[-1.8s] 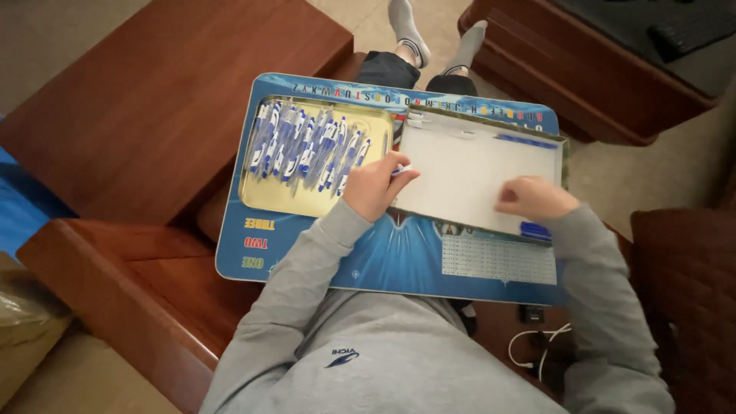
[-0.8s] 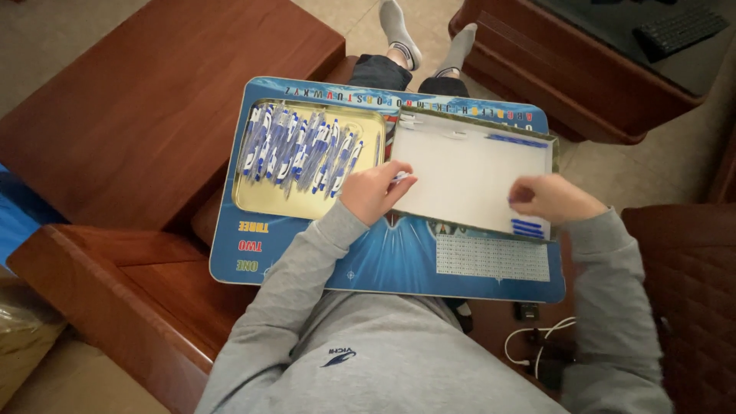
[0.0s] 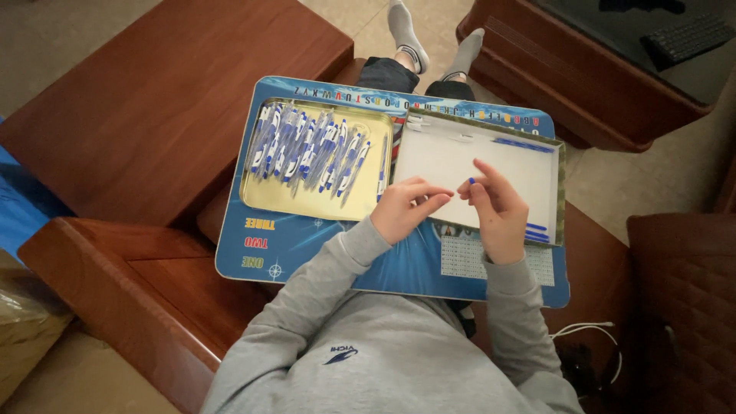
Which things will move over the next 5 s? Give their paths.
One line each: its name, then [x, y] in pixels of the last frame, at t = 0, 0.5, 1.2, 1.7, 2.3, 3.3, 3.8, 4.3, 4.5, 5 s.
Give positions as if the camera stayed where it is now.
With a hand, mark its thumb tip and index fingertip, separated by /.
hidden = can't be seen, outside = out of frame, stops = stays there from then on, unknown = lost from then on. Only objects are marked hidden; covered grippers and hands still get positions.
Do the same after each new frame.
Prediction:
clear pen barrel with white clip: hidden hidden hidden hidden hidden [389, 180] [300, 108] [268, 122] [266, 122] hidden
short blue pen plunger: [471, 182] [463, 193] [458, 198] [459, 196] [449, 193] hidden hidden hidden hidden hidden
left hand: [445, 196]/[449, 192] [451, 205]/[455, 194] [449, 202]/[453, 194] [450, 204]/[453, 195] [448, 201]/[451, 191] [388, 158]/[398, 183] [308, 119]/[303, 106] [281, 136]/[279, 117] [287, 142]/[288, 129] [316, 140]/[312, 131]
right hand: [475, 184]/[475, 162] [471, 184]/[472, 178] [462, 189]/[473, 183] [466, 189]/[480, 176] [460, 192]/[451, 195] [471, 187]/[458, 186] [466, 191]/[453, 189] [457, 195]/[443, 194] [454, 196]/[442, 194] [497, 151]/[503, 138]

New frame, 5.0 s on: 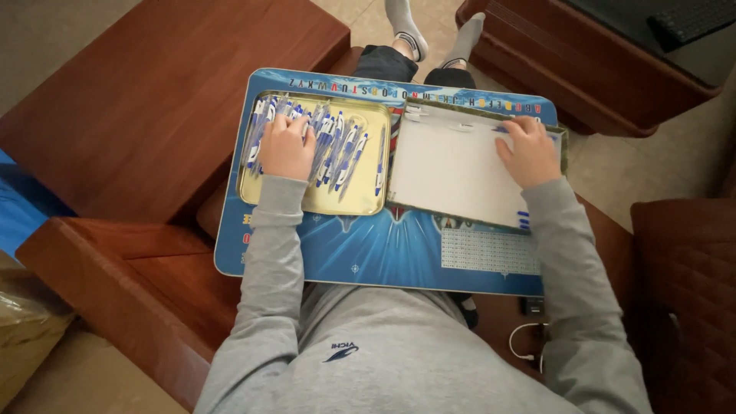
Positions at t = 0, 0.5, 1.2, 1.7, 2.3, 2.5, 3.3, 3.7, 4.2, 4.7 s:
clear pen barrel with white clip: [463, 125] [463, 125] [463, 125] [465, 132] [443, 127] [427, 140] [400, 140] [395, 142] [395, 143] [387, 144]
left hand: [312, 132]/[307, 123] [314, 132]/[310, 123] [320, 130]/[319, 124] [324, 131]/[322, 126] [378, 149]/[381, 138] [403, 155]/[404, 134] [388, 151]/[385, 144] [389, 155]/[384, 146] [389, 155]/[384, 149] [384, 152]/[382, 143]
right hand: [498, 140]/[504, 126] [500, 149]/[505, 134] [515, 141]/[518, 141] [466, 140]/[474, 134] [473, 152]/[474, 153] [462, 166]/[460, 163] [412, 197]/[407, 176] [397, 203]/[393, 189] [394, 203]/[395, 194] [409, 199]/[411, 191]

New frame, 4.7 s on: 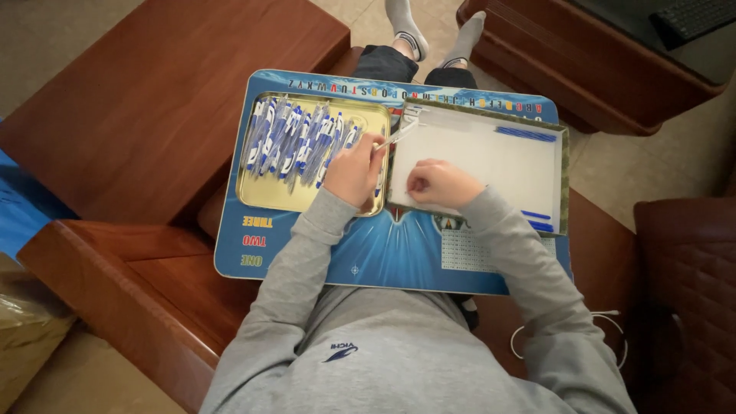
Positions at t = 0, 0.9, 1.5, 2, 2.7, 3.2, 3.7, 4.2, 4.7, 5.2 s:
clear pen barrel with white clip: [385, 144] [392, 160] [398, 159] [399, 159] [396, 153] [394, 150] [394, 151] [393, 151] [392, 155] hidden
blue ink refill: hidden hidden hidden hidden [527, 134] [529, 140] [528, 136] [527, 140] [511, 171] [471, 167]
left hand: [383, 151]/[382, 143] [393, 168]/[393, 154] [400, 164]/[399, 155] [401, 165]/[400, 155] [399, 161]/[396, 149] [399, 159]/[394, 151] [398, 160]/[394, 149] [394, 159]/[393, 147] [398, 160]/[397, 150] [404, 164]/[413, 154]
right hand: [409, 199]/[411, 191] [423, 160]/[416, 152] [430, 153]/[424, 148] [431, 149]/[425, 146] [475, 153]/[493, 135] [475, 156]/[498, 138] [473, 154]/[502, 134] [476, 158]/[506, 136] [497, 171]/[497, 172] [457, 168]/[449, 156]

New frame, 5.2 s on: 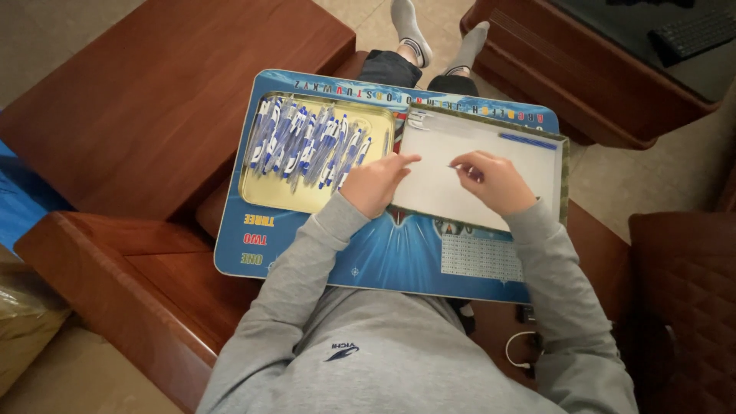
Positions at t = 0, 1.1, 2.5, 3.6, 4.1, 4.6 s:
clear pen barrel with white clip: hidden [411, 186] [403, 168] [404, 172] [410, 181] hidden
blue ink refill: [474, 174] [426, 188] hidden hidden hidden hidden
short blue pen plunger: [538, 221] [538, 221] hidden [530, 224] [494, 185] [460, 195]
left hand: [408, 169]/[417, 159] [421, 189]/[422, 184] [415, 173]/[408, 164] [418, 176]/[410, 168] [428, 182]/[432, 175] [453, 204]/[455, 197]
right hand: [460, 174]/[452, 163] [430, 191]/[425, 185] [512, 224]/[513, 219] [524, 230]/[525, 226] [496, 193]/[491, 182] [467, 195]/[457, 188]

